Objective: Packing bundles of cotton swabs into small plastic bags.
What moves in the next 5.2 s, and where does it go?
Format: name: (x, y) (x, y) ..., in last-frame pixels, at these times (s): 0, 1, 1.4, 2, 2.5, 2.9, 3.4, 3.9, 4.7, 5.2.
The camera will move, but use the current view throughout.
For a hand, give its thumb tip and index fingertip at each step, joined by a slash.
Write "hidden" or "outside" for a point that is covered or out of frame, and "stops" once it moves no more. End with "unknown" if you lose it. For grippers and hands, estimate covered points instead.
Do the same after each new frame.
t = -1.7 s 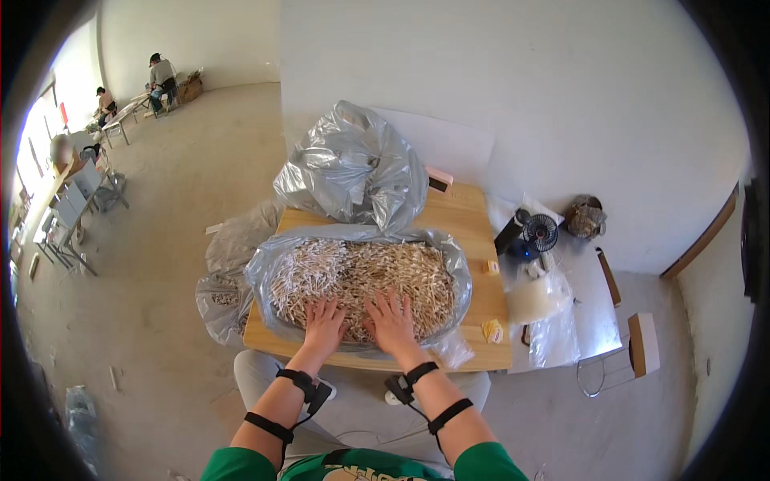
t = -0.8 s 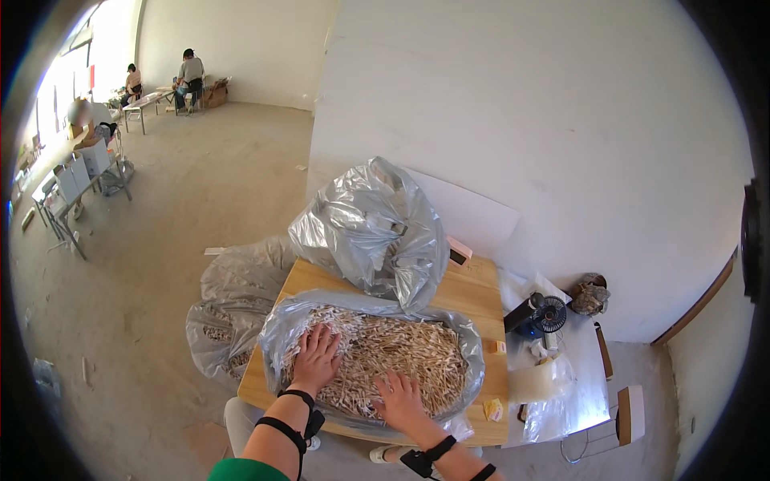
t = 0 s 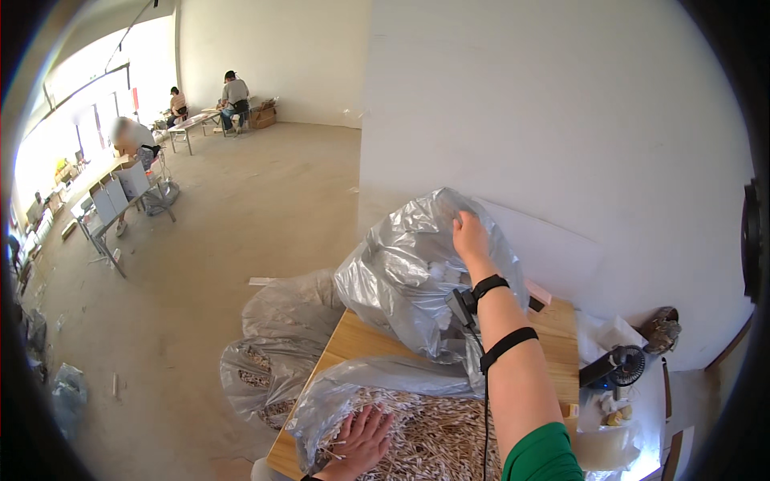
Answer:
large clear plastic bag: hidden (465, 217) (522, 434) (453, 475) (451, 479) outside outside (450, 479) (461, 430) (452, 430)
bunch of cotton swab packets: hidden (465, 218) (517, 441) outside outside outside outside outside (469, 432) (456, 427)
left hand: (388, 440)/(390, 417) (388, 440)/(389, 419) (391, 431)/(393, 409) (445, 455)/(437, 455) (457, 450)/(449, 451) (460, 455)/(456, 454) (461, 454)/(451, 449) (433, 435)/(415, 420) (389, 405)/(408, 406) (405, 402)/(396, 382)
right hand: (456, 222)/(460, 216) (501, 213)/(501, 214) (570, 357)/(571, 355) (469, 446)/(478, 447) (459, 467)/(466, 455) (466, 468)/(474, 455) (483, 461)/(494, 454) (512, 442)/(524, 437) (515, 443)/(485, 431) (472, 443)/(491, 416)

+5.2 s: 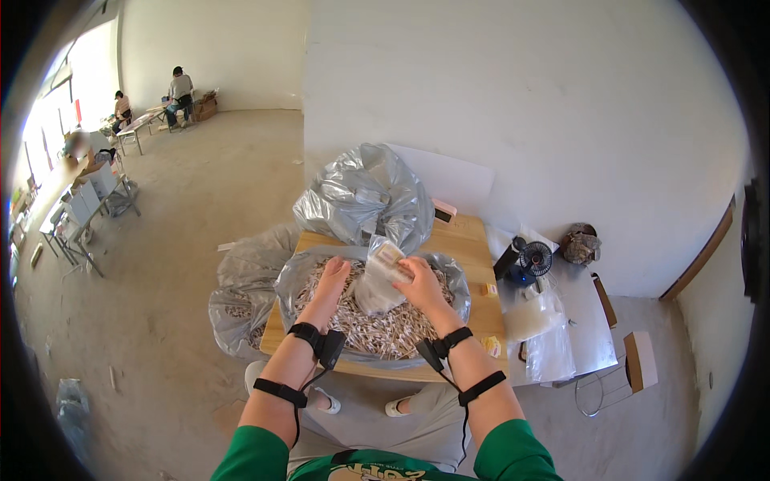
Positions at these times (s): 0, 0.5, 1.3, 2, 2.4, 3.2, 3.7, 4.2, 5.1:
large clear plastic bag: (380, 274) (383, 277) (384, 258) (387, 252) (396, 242) (391, 233) (416, 201) (469, 266) (462, 335)
bunch of cotton swab packets: (383, 272) (386, 277) (383, 269) (383, 274) (389, 272) (390, 280) (388, 281) (387, 289) (390, 292)
left hand: (347, 264)/(340, 259) (373, 247)/(371, 245) (377, 205)/(365, 211) (350, 237)/(338, 230) (374, 288)/(361, 288) (360, 284)/(390, 284) (351, 286)/(380, 284) (367, 301)/(385, 314) (385, 301)/(397, 310)
right hand: (396, 283)/(403, 261) (401, 293)/(407, 266) (431, 237)/(436, 225) (422, 216)/(419, 218) (432, 202)/(430, 207) (424, 186)/(427, 189) (468, 172)/(471, 174) (520, 250)/(515, 250) (511, 300)/(510, 298)

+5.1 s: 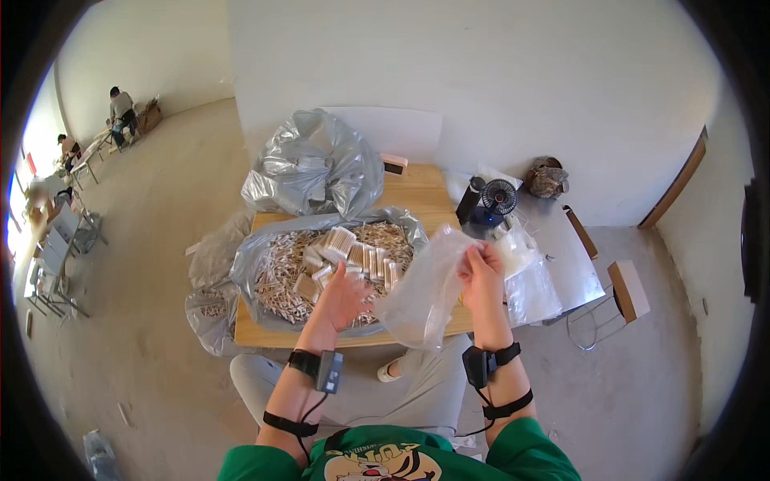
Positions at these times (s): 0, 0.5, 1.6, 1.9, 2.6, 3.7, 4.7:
large clear plastic bag: (426, 289) (360, 294) (386, 316) (401, 309) (391, 294) (546, 239) (538, 278)
left hand: (343, 266)/(360, 273) (334, 243)/(342, 254) (365, 287)/(358, 290) (345, 312)/(338, 312) (332, 296)/(337, 301) (410, 247)/(407, 235) (333, 283)/(330, 270)
right hand: (473, 244)/(472, 242) (411, 268)/(410, 263) (392, 263)/(393, 261) (430, 254)/(431, 256) (451, 252)/(451, 257) (564, 271)/(556, 272) (537, 303)/(541, 296)

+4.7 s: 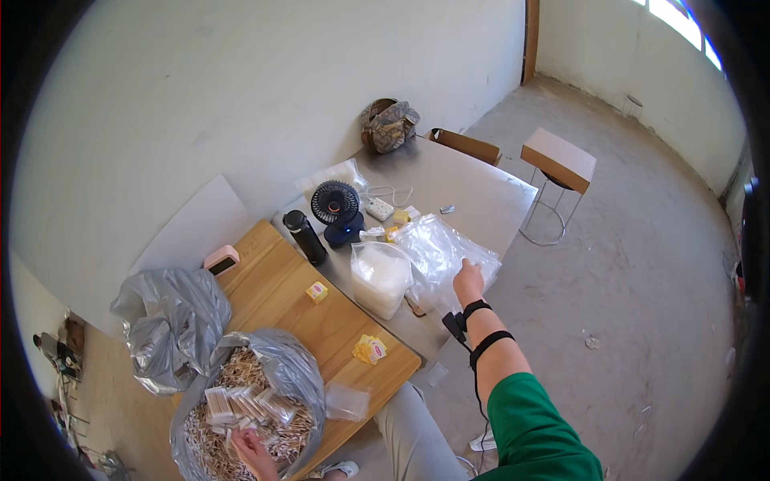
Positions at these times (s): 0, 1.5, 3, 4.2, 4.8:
large clear plastic bag: (443, 253) (421, 299) stops
right hand: (464, 274)/(464, 262) (339, 421)/(341, 414) (332, 419)/(328, 401) (337, 425)/(335, 404) (331, 424)/(333, 405)

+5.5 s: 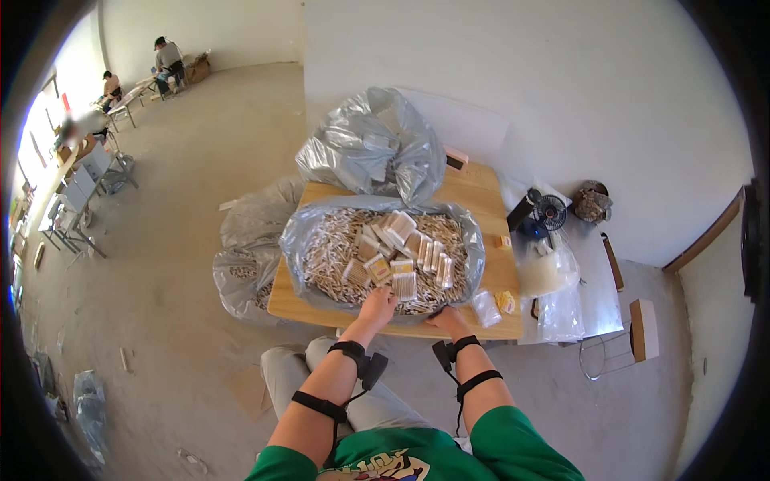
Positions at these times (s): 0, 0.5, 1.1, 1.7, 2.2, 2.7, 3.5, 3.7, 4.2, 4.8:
small clear swab packet: (404, 283) (406, 282) (417, 274) (403, 272) (404, 274) (407, 273) (404, 274) (408, 271) (401, 264) (390, 255)
bundle of cotton swabs: hidden hidden hidden hidden hidden hidden hidden hidden (410, 279) (432, 252)
left hand: (396, 299)/(388, 290) (406, 288)/(393, 287) (396, 276)/(396, 281) (406, 279)/(403, 285) (406, 284)/(400, 286) (404, 283)/(397, 282) (403, 272)/(394, 268) (406, 271)/(400, 267) (386, 255)/(383, 259) (376, 248)/(372, 262)
right hand: (425, 320)/(434, 308) (434, 323)/(440, 318) (424, 274)/(428, 267) (410, 285)/(411, 275) (410, 285)/(412, 275) (413, 278)/(414, 270) (408, 267)/(406, 262) (410, 260)/(410, 262) (425, 263)/(414, 269) (436, 240)/(439, 247)

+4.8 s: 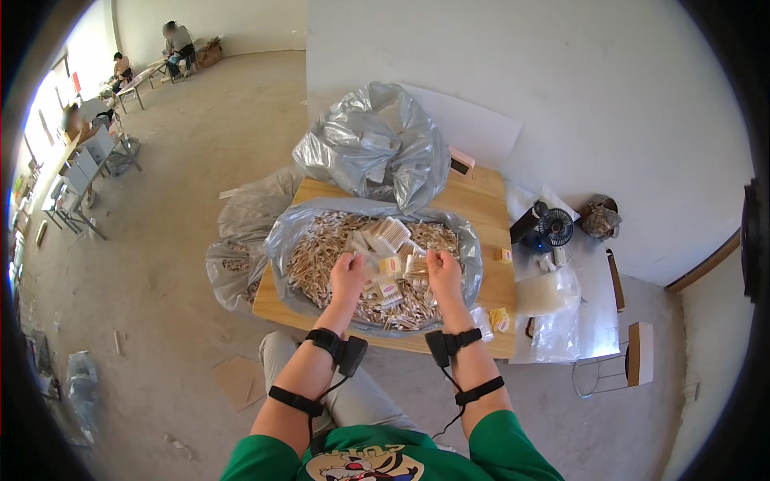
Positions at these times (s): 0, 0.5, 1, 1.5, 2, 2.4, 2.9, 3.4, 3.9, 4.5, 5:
small clear swab packet: (377, 266) (388, 267) (362, 271) (390, 299) (451, 325) (471, 324) (474, 324) stops
small clear swab packet: (387, 292) (387, 292) (387, 292) (387, 292) (387, 292) (389, 290) (390, 287) (388, 279) (402, 295) (399, 303) (400, 302)
bundle of cotton swabs: (423, 263) (445, 247) stops
small yellow label card: (391, 266) (400, 266) (429, 291) (496, 319) stops
left hand: (364, 255)/(359, 269) (373, 252)/(367, 258) (352, 258)/(347, 260) (371, 280)/(373, 284) (442, 316)/(442, 316) (387, 283)/(387, 280) (384, 291)/(378, 274) (376, 273)/(369, 271) (392, 287)/(382, 285) (401, 301)/(395, 306) (401, 304)/(391, 304)
right hand: (428, 251)/(432, 258) (416, 261)/(410, 263) (441, 291)/(441, 289) (500, 323)/(505, 320) (464, 336)/(470, 328) (482, 330)/(495, 325) (455, 324)/(468, 307) (451, 314)/(456, 305) (418, 292)/(418, 292) (407, 306)/(409, 296) (411, 302)/(410, 290)

